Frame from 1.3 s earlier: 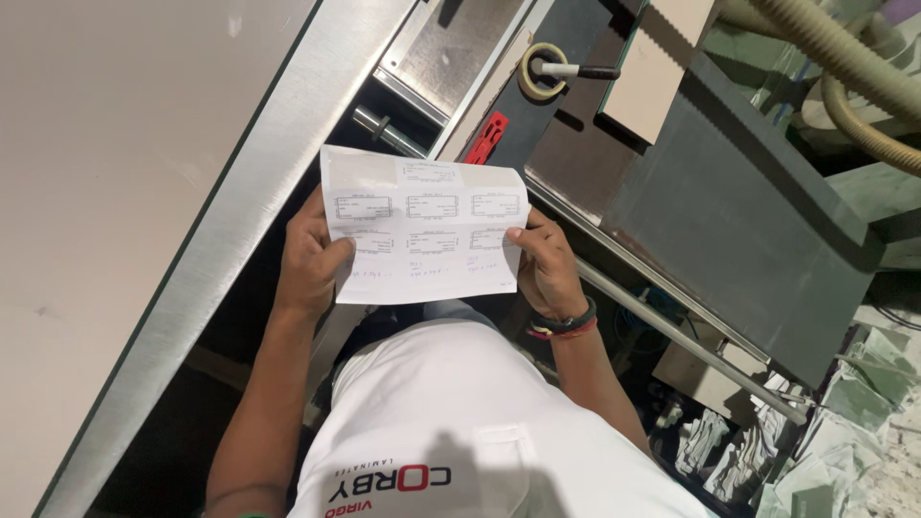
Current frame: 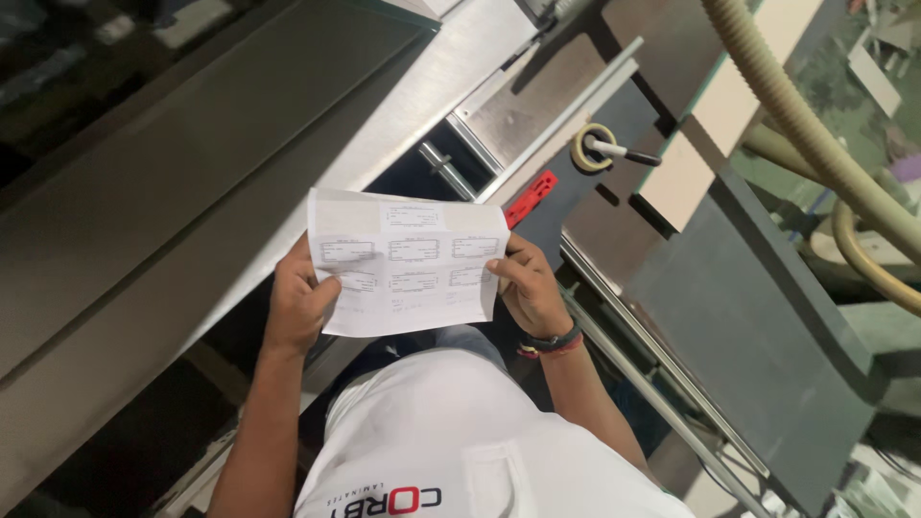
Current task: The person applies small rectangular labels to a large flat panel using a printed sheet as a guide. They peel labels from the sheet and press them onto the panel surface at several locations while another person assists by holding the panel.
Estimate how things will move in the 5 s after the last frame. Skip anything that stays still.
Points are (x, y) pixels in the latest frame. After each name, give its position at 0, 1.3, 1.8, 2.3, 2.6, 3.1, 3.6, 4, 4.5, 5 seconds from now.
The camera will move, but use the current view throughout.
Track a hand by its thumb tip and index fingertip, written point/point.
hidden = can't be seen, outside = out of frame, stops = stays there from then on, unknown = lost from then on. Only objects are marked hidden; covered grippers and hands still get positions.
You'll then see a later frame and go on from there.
white printed label sheet: (410, 252) (374, 253) (371, 253) (370, 257) (342, 270) (366, 266) (360, 227) (351, 250) (360, 253) (363, 252)
left hand: (337, 285)/(352, 228) (302, 324)/(319, 273) (329, 280)/(327, 254) (328, 272)/(322, 251) (303, 283)/(300, 265) (336, 268)/(328, 252) (319, 236)/(320, 217) (287, 234)/(293, 215) (317, 250)/(313, 208) (332, 257)/(323, 216)
right hand: (491, 263)/(473, 236) (437, 222)/(431, 189) (430, 241)/(429, 200) (434, 253)/(430, 217) (515, 230)/(498, 204) (638, 216)/(626, 199) (439, 238)/(428, 227) (424, 249)/(416, 242) (421, 245)/(414, 234) (417, 238)/(410, 229)

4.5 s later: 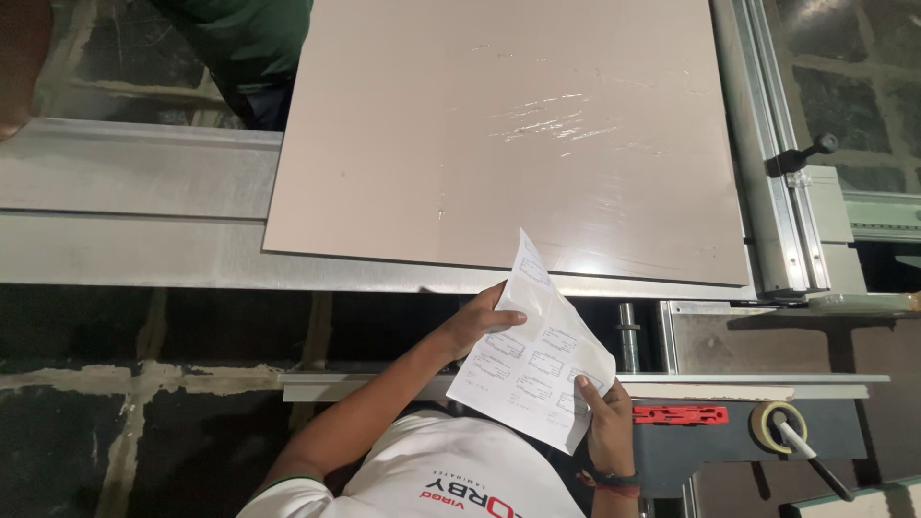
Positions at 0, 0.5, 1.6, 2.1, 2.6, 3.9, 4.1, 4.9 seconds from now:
white printed label sheet: (535, 345) (535, 347) (531, 341) (530, 343) (530, 344) (527, 346) (526, 345) (564, 302)
left hand: (524, 319)/(536, 291) (517, 330)/(530, 300) (480, 330)/(507, 297) (480, 328)/(506, 292) (490, 326)/(506, 293) (473, 330)/(505, 291) (473, 331)/(504, 292) (523, 280)/(532, 275)
right hand: (580, 379)/(576, 367) (583, 372)/(579, 361) (581, 384)/(581, 360) (580, 383)/(580, 360) (578, 384)/(577, 361) (578, 380)/(576, 360) (578, 379)/(576, 358) (614, 318)/(616, 302)

